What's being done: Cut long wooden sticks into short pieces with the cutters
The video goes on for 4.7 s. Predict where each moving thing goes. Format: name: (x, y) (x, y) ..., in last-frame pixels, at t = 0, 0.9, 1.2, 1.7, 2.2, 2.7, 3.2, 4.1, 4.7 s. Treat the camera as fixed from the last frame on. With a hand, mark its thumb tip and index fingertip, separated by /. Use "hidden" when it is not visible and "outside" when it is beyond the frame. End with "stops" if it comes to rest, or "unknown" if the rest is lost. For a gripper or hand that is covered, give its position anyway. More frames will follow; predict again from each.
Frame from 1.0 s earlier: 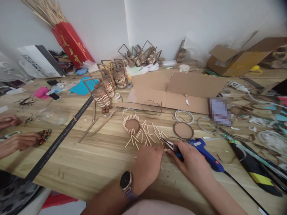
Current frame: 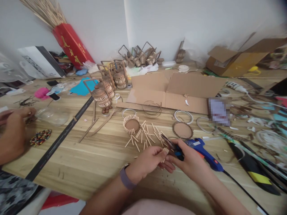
blue-handled cutting pliers: (175, 149) (198, 158) (198, 161) (175, 161) (160, 150) (158, 153) (163, 148) (163, 153) (164, 157)
left hand: (173, 149)/(171, 161) (151, 137)/(155, 134) (152, 138)/(156, 136) (145, 131)/(148, 138) (139, 127)/(142, 133) (135, 126)/(139, 128) (136, 126)/(140, 129) (136, 127)/(142, 134) (136, 127)/(141, 133)
right hand: (169, 153)/(168, 145) (185, 154)/(183, 151) (185, 163)/(185, 163) (169, 161)/(172, 166) (166, 158)/(161, 149) (167, 159)/(160, 154) (169, 154)/(165, 148) (174, 155)/(167, 154) (171, 160)/(165, 158)

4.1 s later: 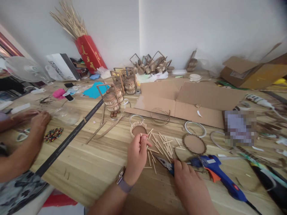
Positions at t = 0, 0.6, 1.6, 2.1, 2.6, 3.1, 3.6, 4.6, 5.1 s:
blue-handled cutting pliers: (170, 167) (171, 171) (192, 163) (175, 166) (197, 181) (192, 191) (189, 188) stops
long wooden stick: (153, 164) (153, 164) (184, 147) (166, 140) (171, 147) (186, 162) (187, 164) (190, 164) (191, 166)
left hand: (144, 136)/(149, 143) (143, 135)/(148, 142) (179, 170)/(182, 183) (174, 157)/(175, 164) (176, 162)/(173, 170) (188, 183)/(184, 195) (189, 183)/(185, 196) (188, 182)/(185, 195) (190, 181)/(186, 196)
right hand: (184, 171)/(175, 169) (179, 176)/(173, 172) (177, 160)/(178, 165) (167, 169)/(165, 154) (191, 187)/(190, 191) (185, 202)/(179, 202) (182, 197)/(179, 204) (185, 197)/(181, 200) (189, 200)/(185, 201)

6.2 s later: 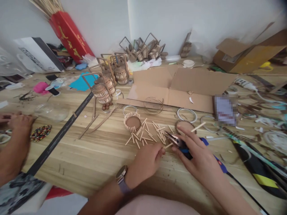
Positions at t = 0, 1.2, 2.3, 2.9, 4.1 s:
blue-handled cutting pliers: (181, 145) (182, 153) (169, 151) (170, 157) (181, 163)
long wooden stick: (185, 134) (171, 157) (163, 132) (162, 131) (174, 143)
left hand: (162, 150)/(163, 156) (168, 144)/(165, 155) (169, 143)/(170, 151) (164, 141)/(165, 149) (175, 154)/(174, 166)
right hand: (175, 146)/(174, 139) (174, 154)/(172, 152) (162, 154)/(163, 139) (170, 149)/(165, 158) (189, 181)/(171, 166)

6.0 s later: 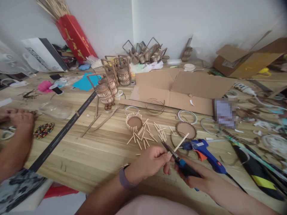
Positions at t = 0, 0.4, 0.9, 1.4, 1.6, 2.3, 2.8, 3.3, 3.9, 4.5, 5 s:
blue-handled cutting pliers: hidden (179, 159) (182, 147) (173, 147) (171, 148) (176, 152) (174, 157) (168, 154) (175, 155) (188, 165) (183, 163)
long wooden stick: (178, 146) (177, 140) (170, 147) (167, 149) (167, 150) (169, 154) (166, 156) hidden hidden (169, 152) (174, 151)
left hand: (175, 153)/(172, 165) (172, 147)/(169, 158) (164, 149)/(163, 158) (159, 151)/(160, 155) (158, 153)/(160, 157) (173, 149)/(170, 155) (178, 158)/(172, 165) (171, 146)/(168, 152) (172, 147)/(171, 153) (174, 151)/(172, 160) (178, 157)/(175, 166)

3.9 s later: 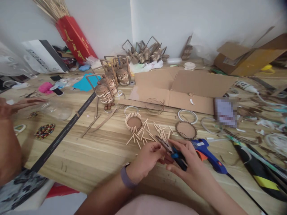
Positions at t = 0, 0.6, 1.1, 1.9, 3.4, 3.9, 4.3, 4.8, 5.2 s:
blue-handled cutting pliers: (175, 155) (188, 165) (182, 163) (182, 162) (181, 148) (172, 148) (181, 154) (176, 150) (176, 150)
long wooden stick: hidden (168, 153) (174, 152) (175, 150) (170, 152) (166, 149) (164, 152) (165, 154) (163, 152)
left hand: (172, 148)/(171, 153) (174, 151)/(172, 160) (177, 157)/(174, 166) (176, 154)/(172, 167) (166, 152)/(167, 156) (161, 153)/(162, 158) (171, 146)/(170, 155) (173, 150)/(173, 156) (172, 148)/(171, 152)
right hand: (168, 159)/(167, 142) (189, 175)/(179, 168) (184, 174)/(178, 173) (180, 171)/(172, 172) (178, 151)/(175, 144) (173, 150)/(173, 152) (174, 154)/(175, 157) (169, 154)/(166, 141) (167, 156)/(166, 135)

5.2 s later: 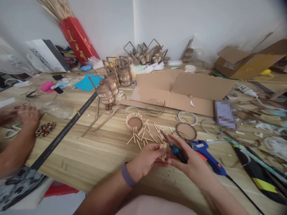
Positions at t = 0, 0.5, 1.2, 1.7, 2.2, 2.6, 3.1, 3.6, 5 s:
blue-handled cutting pliers: (176, 150) (173, 153) (171, 161) (156, 165) (171, 156) stops
flattened cardboard sheet: (177, 92) (177, 92) (177, 92) (177, 92) (177, 92) (177, 92) (177, 91) (177, 91) (183, 83)
left hand: (172, 149)/(171, 153) (169, 146)/(169, 152) (144, 129)/(146, 123) (143, 129)/(149, 130) (150, 136)/(157, 138) (153, 139)/(160, 141) (155, 140)/(162, 144) (151, 132)/(155, 141) (167, 86)/(160, 88)
right hand: (167, 157)/(166, 135) (164, 157)/(165, 138) (171, 166)/(162, 155) (160, 167)/(153, 159) (174, 118)/(171, 108) (160, 110)/(158, 104) (160, 107)/(159, 102) (158, 106)/(157, 101) (158, 95)/(158, 91)

